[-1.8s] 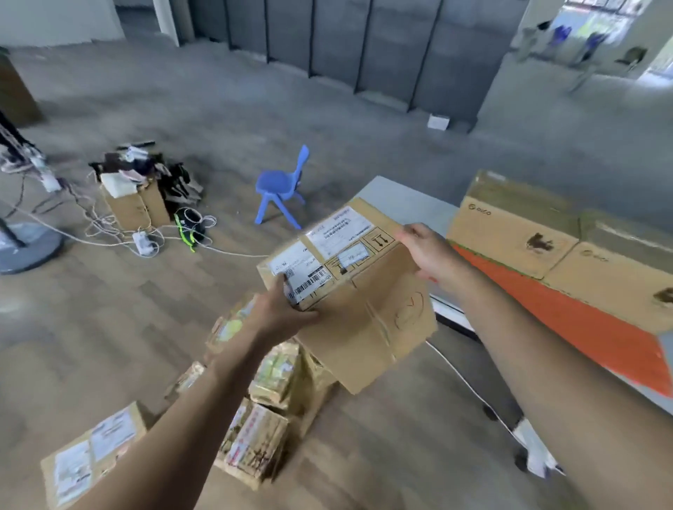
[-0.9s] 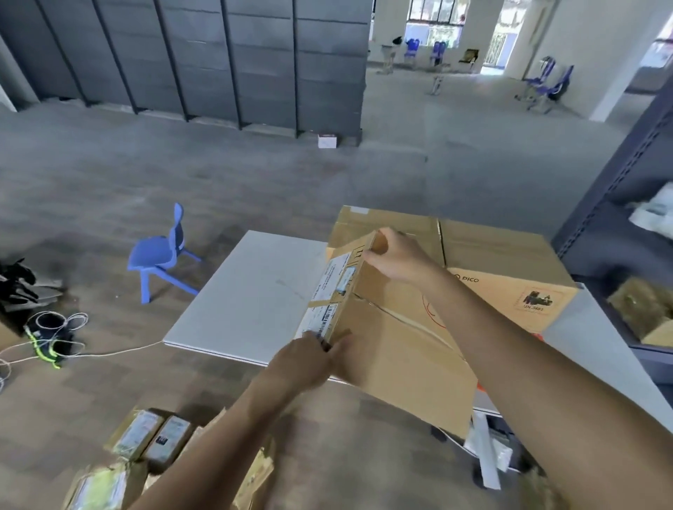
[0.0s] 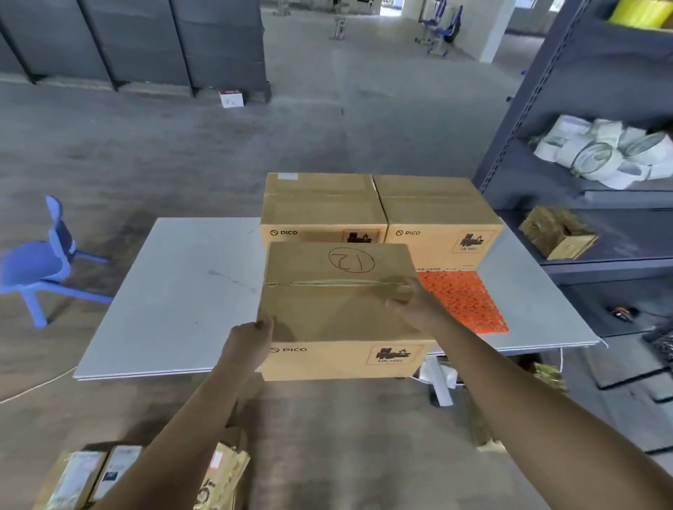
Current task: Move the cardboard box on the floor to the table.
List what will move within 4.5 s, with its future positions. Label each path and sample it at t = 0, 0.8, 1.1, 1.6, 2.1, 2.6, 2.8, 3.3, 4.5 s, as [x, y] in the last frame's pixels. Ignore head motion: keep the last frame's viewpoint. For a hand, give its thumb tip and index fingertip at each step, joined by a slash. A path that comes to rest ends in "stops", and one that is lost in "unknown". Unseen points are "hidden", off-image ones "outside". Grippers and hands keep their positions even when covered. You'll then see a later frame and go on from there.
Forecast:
PICO cardboard box marked 12: [339, 308] [327, 293] [328, 286] [325, 287] [325, 292] [330, 295] stops
left hand: [268, 317]/[263, 342] [244, 318]/[248, 329] [248, 307]/[252, 320] [246, 306]/[251, 318] [244, 326]/[244, 305] [224, 411]/[223, 378] outside/[184, 490] outside outside
right hand: [386, 301]/[404, 277] [387, 306]/[391, 290] [388, 299]/[393, 286] [385, 298]/[393, 283] [386, 320]/[392, 300] [373, 378]/[370, 342] [335, 453]/[323, 410] outside outside

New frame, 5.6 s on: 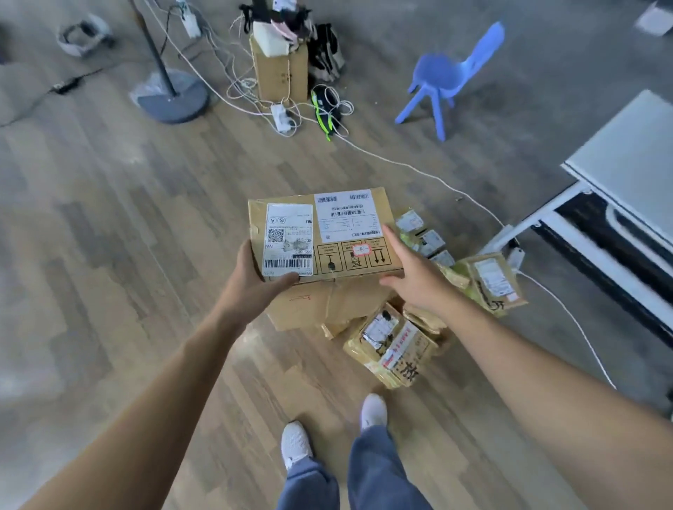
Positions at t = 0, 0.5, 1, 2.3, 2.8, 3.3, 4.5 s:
PICO cardboard box marked 18: [324, 252] outside outside outside outside outside outside
left hand: [296, 280]/[271, 241] [559, 297]/[531, 216] outside outside outside outside outside
right hand: [379, 279]/[385, 218] outside outside outside outside outside outside

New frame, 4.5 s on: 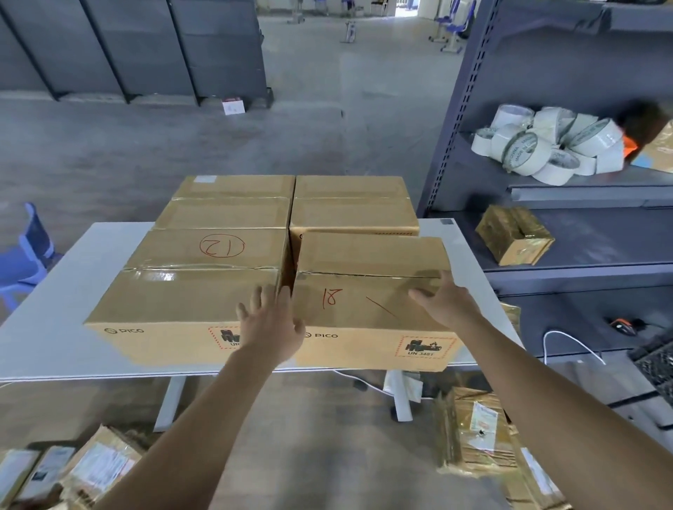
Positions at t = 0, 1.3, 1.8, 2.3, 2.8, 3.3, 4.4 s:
PICO cardboard box marked 18: [373, 301] [359, 296] stops
left hand: [297, 317]/[285, 293] [279, 328]/[270, 284] [296, 246]/[282, 229] [295, 236]/[281, 224] [302, 246]/[289, 227] [271, 271]/[267, 265] [166, 406]/[174, 359]
right hand: [412, 290]/[441, 271] [404, 289]/[416, 271] [405, 244]/[419, 229] [398, 230]/[415, 221] [371, 232]/[376, 221] [354, 258]/[350, 244] [270, 388]/[268, 351]

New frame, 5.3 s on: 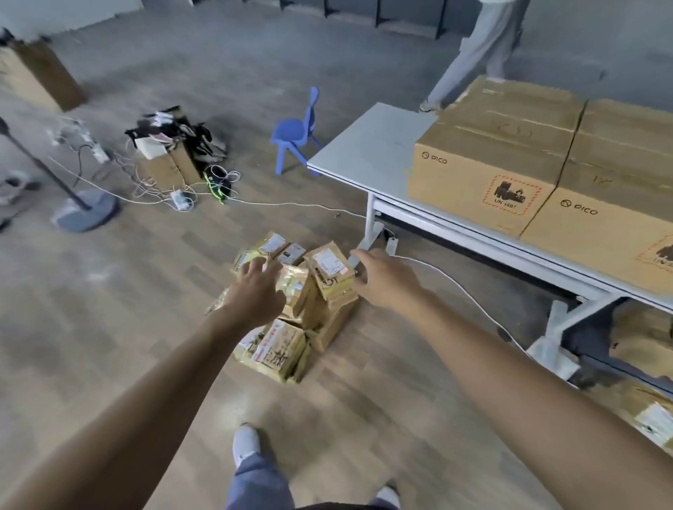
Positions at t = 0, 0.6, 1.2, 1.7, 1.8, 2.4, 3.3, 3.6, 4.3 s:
small box with red-lettered white tape: [273, 349] [273, 349] [273, 349] [273, 352] [272, 352] [284, 300] [467, 197] [492, 135] [530, 49]
left hand: [277, 292]/[278, 265] [151, 286]/[156, 271] [208, 318]/[212, 309] [245, 336]/[243, 327] [243, 340]/[242, 335] [237, 282]/[237, 276] [402, 163]/[413, 165] [433, 98]/[442, 91] [483, 34]/[492, 26]
right hand: [353, 276]/[352, 248] [221, 267]/[225, 252] [258, 313]/[264, 307] [287, 343]/[295, 338] [288, 339]/[292, 335] [310, 283]/[323, 279] [544, 197]/[557, 181] [570, 143]/[564, 133] [585, 48]/[588, 32]

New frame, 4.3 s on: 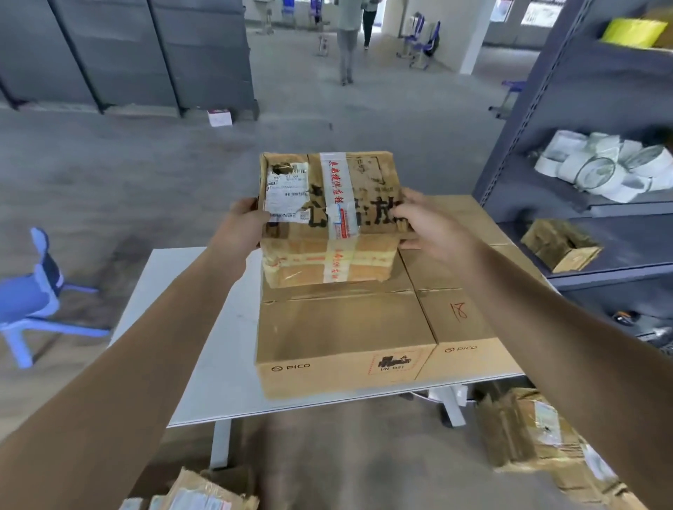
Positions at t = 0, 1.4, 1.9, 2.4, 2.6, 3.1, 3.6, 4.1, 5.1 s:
small box with red-lettered white tape: [330, 218] [310, 183] [306, 188] [308, 190] [311, 189] [316, 185] [314, 192] stops
left hand: [268, 217]/[272, 201] [281, 209]/[285, 205] [278, 217]/[267, 212] [276, 221]/[275, 219] [274, 216]/[273, 215] [280, 201]/[285, 164] [272, 241]/[274, 204] [202, 505]/[174, 448] outside
right hand: [390, 215]/[380, 195] [356, 214]/[352, 198] [352, 218]/[350, 198] [352, 219]/[352, 201] [356, 223]/[356, 199] [360, 208]/[358, 168] [339, 248]/[325, 215] [245, 440]/[216, 398] outside

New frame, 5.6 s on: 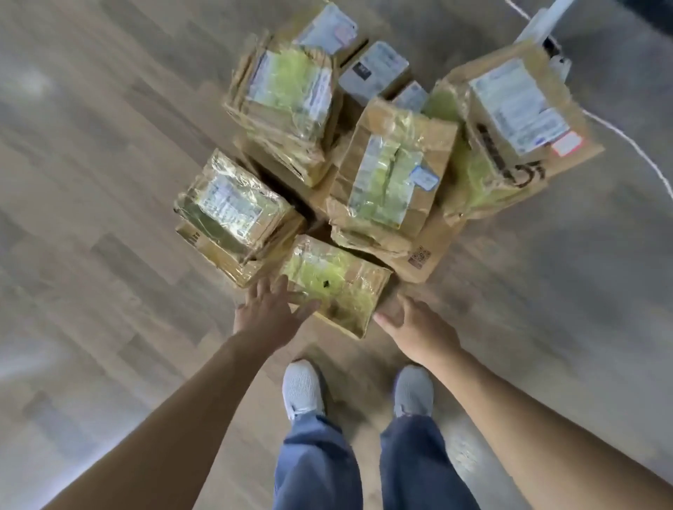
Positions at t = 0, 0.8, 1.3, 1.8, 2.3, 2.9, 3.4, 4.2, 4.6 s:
small box wrapped in yellow tape: [333, 284] [344, 310] [548, 430] hidden hidden hidden hidden hidden hidden
left hand: [317, 301]/[282, 266] [328, 299]/[271, 282] [501, 398]/[231, 288] unknown
right hand: [373, 310]/[400, 292] [366, 301]/[404, 298] outside unknown

